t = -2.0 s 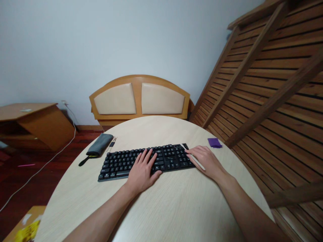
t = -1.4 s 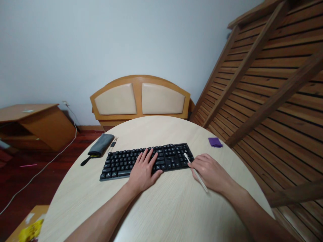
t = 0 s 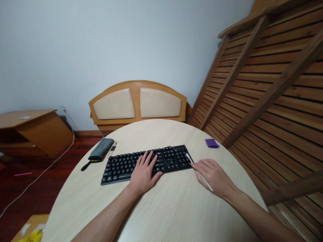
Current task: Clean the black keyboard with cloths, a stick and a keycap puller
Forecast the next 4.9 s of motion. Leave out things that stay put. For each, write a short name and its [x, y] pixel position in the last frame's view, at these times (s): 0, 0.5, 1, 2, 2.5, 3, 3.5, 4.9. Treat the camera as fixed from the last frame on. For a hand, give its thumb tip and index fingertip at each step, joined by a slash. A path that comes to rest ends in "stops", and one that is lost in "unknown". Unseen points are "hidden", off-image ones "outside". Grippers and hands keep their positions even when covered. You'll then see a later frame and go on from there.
white cleaning brush: [199, 172] [210, 189] [196, 155] [186, 153] [196, 150] [185, 153] [195, 152] [196, 155]
right hand: [197, 170]/[190, 166] [207, 182]/[199, 180] [198, 154]/[189, 153] [189, 153]/[185, 153] [198, 150]/[196, 149] [189, 153]/[186, 153] [197, 151]/[195, 152] [199, 154]/[195, 156]

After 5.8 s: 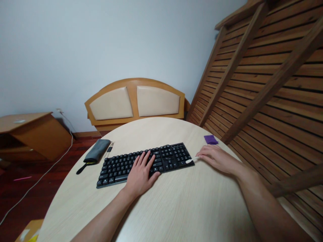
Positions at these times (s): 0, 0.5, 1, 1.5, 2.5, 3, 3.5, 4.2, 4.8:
black keyboard: [145, 164] [145, 164] [145, 164] [145, 164] [149, 167] [152, 165] [153, 164] stops
white cleaning brush: [198, 158] [188, 164] [201, 162] [201, 164] [188, 149] [192, 145] [175, 153] [176, 165] [179, 159]
right hand: [200, 155]/[197, 158] [190, 162]/[187, 165] [202, 161]/[200, 162] [203, 162]/[200, 164] [192, 150]/[188, 150] [197, 147]/[192, 146] [183, 159]/[174, 156] [184, 173]/[177, 174] [182, 164]/[177, 159]

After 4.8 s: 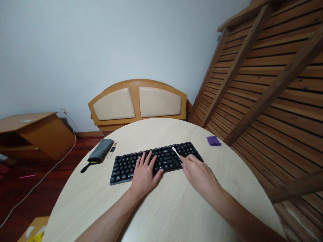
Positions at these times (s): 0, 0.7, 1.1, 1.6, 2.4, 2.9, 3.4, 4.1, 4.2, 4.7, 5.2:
white cleaning brush: [182, 160] [181, 160] [182, 155] [184, 160] [186, 172] [185, 172] [167, 152] [165, 153] [164, 152] [165, 158] [170, 162]
left hand: [161, 169]/[156, 156] [160, 170]/[156, 156] [149, 173]/[145, 158] [142, 173]/[138, 159] [142, 174]/[138, 159] [138, 174]/[132, 157] unknown
right hand: [185, 165]/[179, 160] [184, 164]/[178, 160] [184, 157]/[178, 155] [188, 165]/[183, 162] [192, 180]/[186, 175] [189, 177]/[183, 174] [171, 156]/[168, 157] [169, 157]/[166, 157] [167, 157]/[165, 156] [169, 163]/[166, 162] [178, 170]/[173, 167]

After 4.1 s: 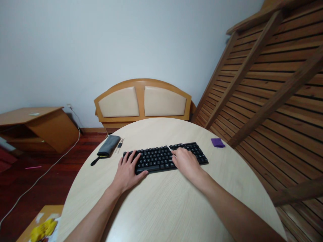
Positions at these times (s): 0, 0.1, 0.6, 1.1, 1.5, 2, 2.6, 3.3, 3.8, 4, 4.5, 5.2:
white cleaning brush: [172, 151] [171, 151] [171, 156] [177, 160] [173, 156] [171, 159] [173, 166] [179, 169] [172, 155] [169, 150] [168, 156] [167, 159]
right hand: [176, 156]/[173, 155] [174, 155]/[171, 155] [176, 161]/[172, 160] [184, 167]/[179, 165] [178, 162]/[174, 161] [176, 166]/[173, 167] [180, 174]/[175, 173] [189, 180]/[183, 174] [178, 162]/[175, 160] [172, 155]/[170, 155] [173, 160]/[170, 162] [174, 165]/[170, 166]

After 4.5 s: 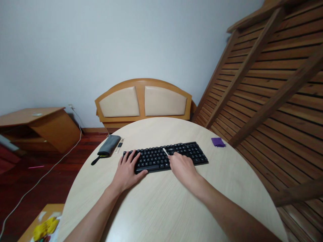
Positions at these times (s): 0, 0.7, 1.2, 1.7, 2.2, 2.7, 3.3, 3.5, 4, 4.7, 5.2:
white cleaning brush: [168, 155] [167, 159] [169, 163] [168, 166] [166, 167] [164, 168] [163, 160] [165, 163] [164, 159] [162, 151] [158, 152]
right hand: [173, 159]/[170, 161] [174, 164]/[170, 165] [178, 171]/[173, 170] [179, 178]/[172, 171] [178, 179]/[170, 173] [173, 179]/[167, 175] [173, 169]/[167, 166] [173, 170]/[168, 169] [171, 166]/[167, 165] [167, 157]/[164, 157] [162, 156]/[160, 157]

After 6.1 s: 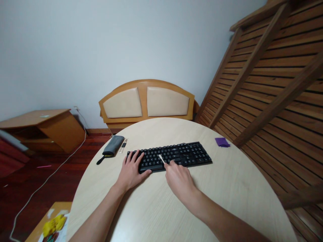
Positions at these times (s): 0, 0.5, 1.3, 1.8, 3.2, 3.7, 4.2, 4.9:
black keyboard: [168, 157] [168, 157] [168, 157] [174, 158] stops
white cleaning brush: [164, 162] [164, 163] [167, 169] [169, 171] [159, 156] [163, 154] [163, 156] [171, 168]
right hand: [171, 170]/[167, 169] [173, 171]/[167, 168] [178, 180]/[171, 175] [181, 183]/[173, 176] [164, 160]/[161, 160] [168, 158]/[165, 157] [169, 160]/[165, 160] [182, 176]/[175, 170]

